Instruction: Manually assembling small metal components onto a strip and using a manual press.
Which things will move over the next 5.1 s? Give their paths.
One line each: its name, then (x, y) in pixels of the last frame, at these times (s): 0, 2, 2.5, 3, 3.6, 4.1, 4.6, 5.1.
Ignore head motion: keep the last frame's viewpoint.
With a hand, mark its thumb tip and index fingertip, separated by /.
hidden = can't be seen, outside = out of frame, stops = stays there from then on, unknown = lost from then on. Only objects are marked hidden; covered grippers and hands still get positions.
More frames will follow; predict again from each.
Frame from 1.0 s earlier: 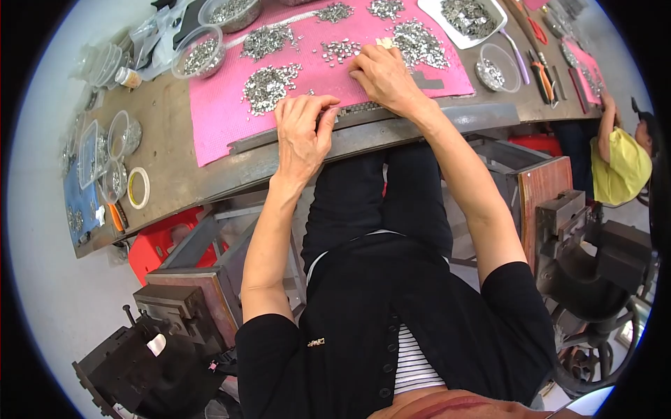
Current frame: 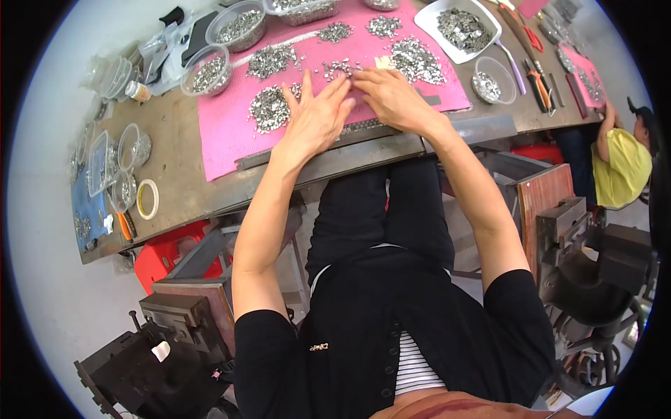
left hand: (350, 105)/(345, 81) (350, 126)/(346, 121) (354, 124)/(347, 116) (338, 96)/(331, 91) (330, 84)/(324, 81) (341, 93)/(337, 90) (363, 125)/(360, 116) (372, 130)/(375, 120)
right hand: (366, 94)/(357, 81) (355, 96)/(362, 94) (368, 115)/(368, 111) (361, 80)/(365, 76) (359, 80)/(364, 77) (362, 81)/(365, 77) (378, 124)/(377, 115) (390, 105)/(390, 100)

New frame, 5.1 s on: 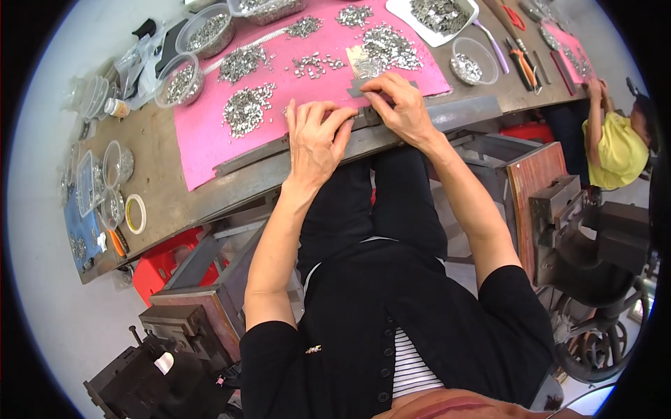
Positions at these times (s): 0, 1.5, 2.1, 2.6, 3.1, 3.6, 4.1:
long dark metal jig strip with a row of small components: (327, 128) (327, 128) (327, 128) (327, 128) (327, 128) (340, 120) (331, 127)
left hand: (350, 123)/(352, 112) (351, 118)/(345, 105) (347, 115)/(342, 108) (263, 146)/(252, 134) (229, 176)/(212, 162) (340, 126)/(338, 104) (338, 133)/(328, 108)
right hand: (367, 96)/(367, 90) (363, 108)/(362, 102) (360, 108)/(358, 101) (359, 107)/(360, 103) (386, 87)/(387, 86) (385, 112)/(387, 99) (388, 59)/(385, 55)

